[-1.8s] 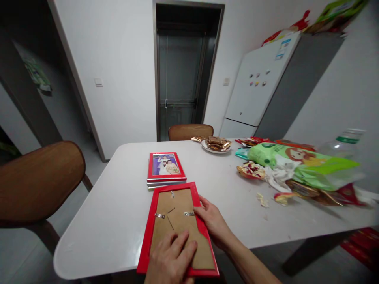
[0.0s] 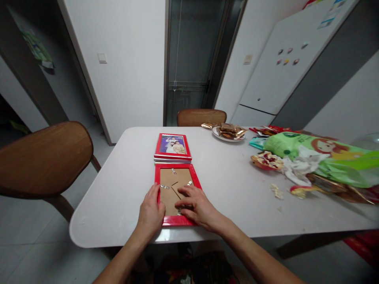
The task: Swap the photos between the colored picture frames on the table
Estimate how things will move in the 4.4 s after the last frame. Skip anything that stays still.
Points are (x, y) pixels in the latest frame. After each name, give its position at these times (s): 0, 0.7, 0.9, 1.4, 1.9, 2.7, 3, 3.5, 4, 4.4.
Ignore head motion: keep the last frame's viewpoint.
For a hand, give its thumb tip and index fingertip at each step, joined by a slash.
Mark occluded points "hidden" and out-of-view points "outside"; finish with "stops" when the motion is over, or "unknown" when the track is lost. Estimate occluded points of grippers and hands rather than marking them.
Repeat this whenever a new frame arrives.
red picture frame: (177, 193) (179, 194) (179, 193) (178, 193) (179, 195) (180, 194) (180, 194) (187, 197) (194, 194) (194, 195)
brown backing board with stand: (177, 192) (177, 192) (177, 192) (177, 192) (179, 192) (133, 189) (126, 193) (124, 196) stops
photo of couple in red dress and dark suit: hidden hidden hidden hidden hidden (180, 192) (180, 191) (187, 194) (171, 185) (162, 191)
left hand: (159, 202)/(161, 186) (158, 203)/(160, 185) (158, 203)/(160, 185) (158, 203)/(160, 185) (159, 201)/(159, 184) (126, 192)/(126, 187) (116, 194)/(117, 190) (152, 199)/(148, 183) (169, 194)/(170, 176) (141, 206)/(138, 193)
right hand: (182, 211)/(175, 207) (163, 185)/(164, 187) (164, 184)/(165, 185) (171, 173)/(172, 172) (179, 197)/(180, 190) (191, 186)/(191, 178) (199, 191)/(198, 181) (205, 189)/(204, 171) (206, 184)/(207, 169) (210, 187)/(208, 178)

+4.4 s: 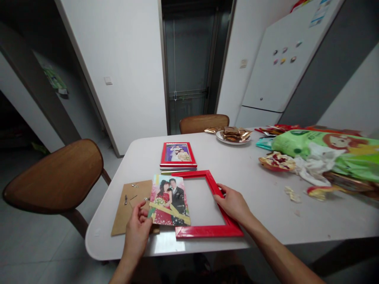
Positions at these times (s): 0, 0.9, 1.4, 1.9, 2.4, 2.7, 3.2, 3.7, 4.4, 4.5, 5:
brown backing board with stand: (134, 206) (134, 206) (134, 206) (134, 206) (134, 206) (134, 206) (136, 207) (138, 203) (199, 199) stops
photo of couple in red dress and dark suit: (169, 200) (173, 200) (165, 181) (204, 198) (200, 196) (199, 198) (199, 200) (199, 200) hidden hidden hidden
left hand: (151, 216)/(147, 203) (171, 226)/(177, 204) (165, 200)/(166, 188) (186, 215)/(179, 195) (191, 226)/(191, 207) (193, 226)/(193, 208) (132, 229)/(127, 214) (136, 230)/(133, 211) (194, 222)/(191, 206) (194, 221)/(191, 207) (199, 228)/(191, 209)
right hand: (218, 193)/(215, 184) (191, 199)/(188, 185) (182, 185)/(181, 175) (212, 187)/(204, 177) (210, 184)/(204, 178) (207, 186)/(208, 183) (169, 203)/(168, 193) (152, 219)/(147, 200) (216, 213)/(208, 201) stops

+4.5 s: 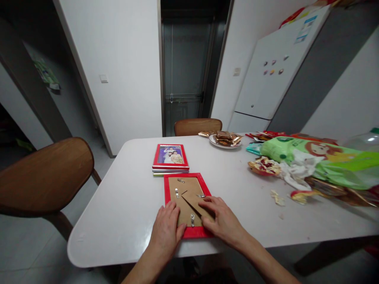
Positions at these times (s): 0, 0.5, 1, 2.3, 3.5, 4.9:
left hand: (183, 224)/(181, 209) (188, 231)/(181, 212) (192, 237)/(180, 212) (191, 237)/(180, 211) (188, 238)/(181, 214) (184, 241)/(178, 232)
right hand: (205, 217)/(197, 204) (204, 214)/(198, 205) (204, 201)/(200, 197) (198, 227)/(190, 225) (190, 228)/(189, 230) (201, 226)/(191, 228)

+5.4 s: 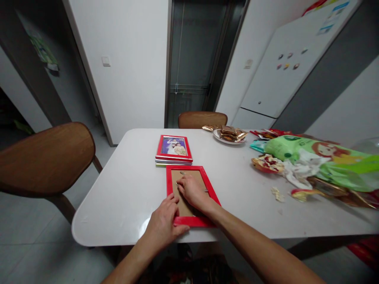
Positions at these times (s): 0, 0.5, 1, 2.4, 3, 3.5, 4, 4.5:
red picture frame: (191, 196) (191, 196) (192, 194) (241, 182) (242, 177) (243, 183) stops
red picture frame: (174, 148) (174, 148) (174, 148) (174, 148) (174, 148) (174, 145) (175, 165) (192, 205)
purple wedding photo with cream paper back: (174, 147) (174, 147) (174, 147) (174, 147) (174, 147) (174, 144) (175, 164) hidden
left hand: (185, 229)/(180, 219) (186, 229)/(180, 218) (184, 228)/(179, 219) (246, 203)/(228, 181) (237, 199)/(229, 186) (184, 176)/(181, 173) (173, 174)/(170, 167) (197, 245)/(211, 226)
right hand: (179, 184)/(177, 188) (179, 185)/(173, 182) (183, 169)/(185, 171) (259, 177)/(255, 173) (257, 171)/(256, 170) (176, 162)/(177, 152) (180, 184)/(177, 170) (212, 194)/(205, 178)

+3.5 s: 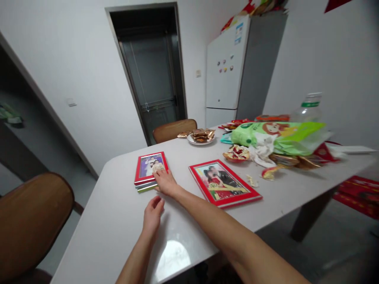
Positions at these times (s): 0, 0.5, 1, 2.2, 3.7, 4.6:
red picture frame: (152, 167) (151, 190) (174, 230) (168, 232) hidden (166, 232)
brown backing board with stand: hidden hidden (175, 228) (169, 229) (166, 231) (165, 229)
purple wedding photo with cream paper back: (152, 166) (152, 188) hidden hidden hidden hidden
left hand: (164, 198)/(161, 196) (146, 204)/(144, 195) (183, 279)/(189, 251) (146, 241)/(141, 219) unknown
right hand: (155, 185)/(154, 174) (155, 212)/(150, 197) (182, 214)/(178, 196) (174, 220)/(169, 213) (156, 206)/(157, 205) (165, 233)/(165, 224)

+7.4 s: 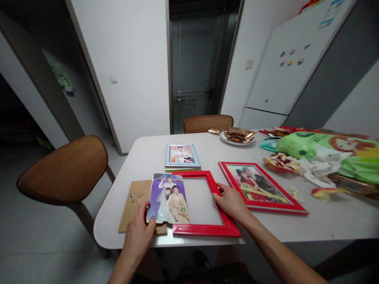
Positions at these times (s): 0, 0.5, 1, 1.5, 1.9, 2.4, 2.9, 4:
purple wedding photo with cream paper back: (169, 199) (170, 199) (169, 198) (171, 184) (203, 194) (202, 197) (200, 196) (197, 199)
left hand: (153, 216)/(151, 203) (160, 221)/(159, 205) (167, 226)/(172, 204) (168, 199)/(170, 190) (185, 203)/(178, 189) (195, 224)/(194, 206) (193, 221)/(197, 209) (184, 229)/(183, 205)
right hand: (215, 191)/(214, 183) (212, 191)/(211, 181) (184, 196)/(181, 179) (187, 187)/(185, 183) (213, 184)/(206, 176) (210, 184)/(204, 177) (209, 182)/(205, 179) (194, 188)/(194, 180)

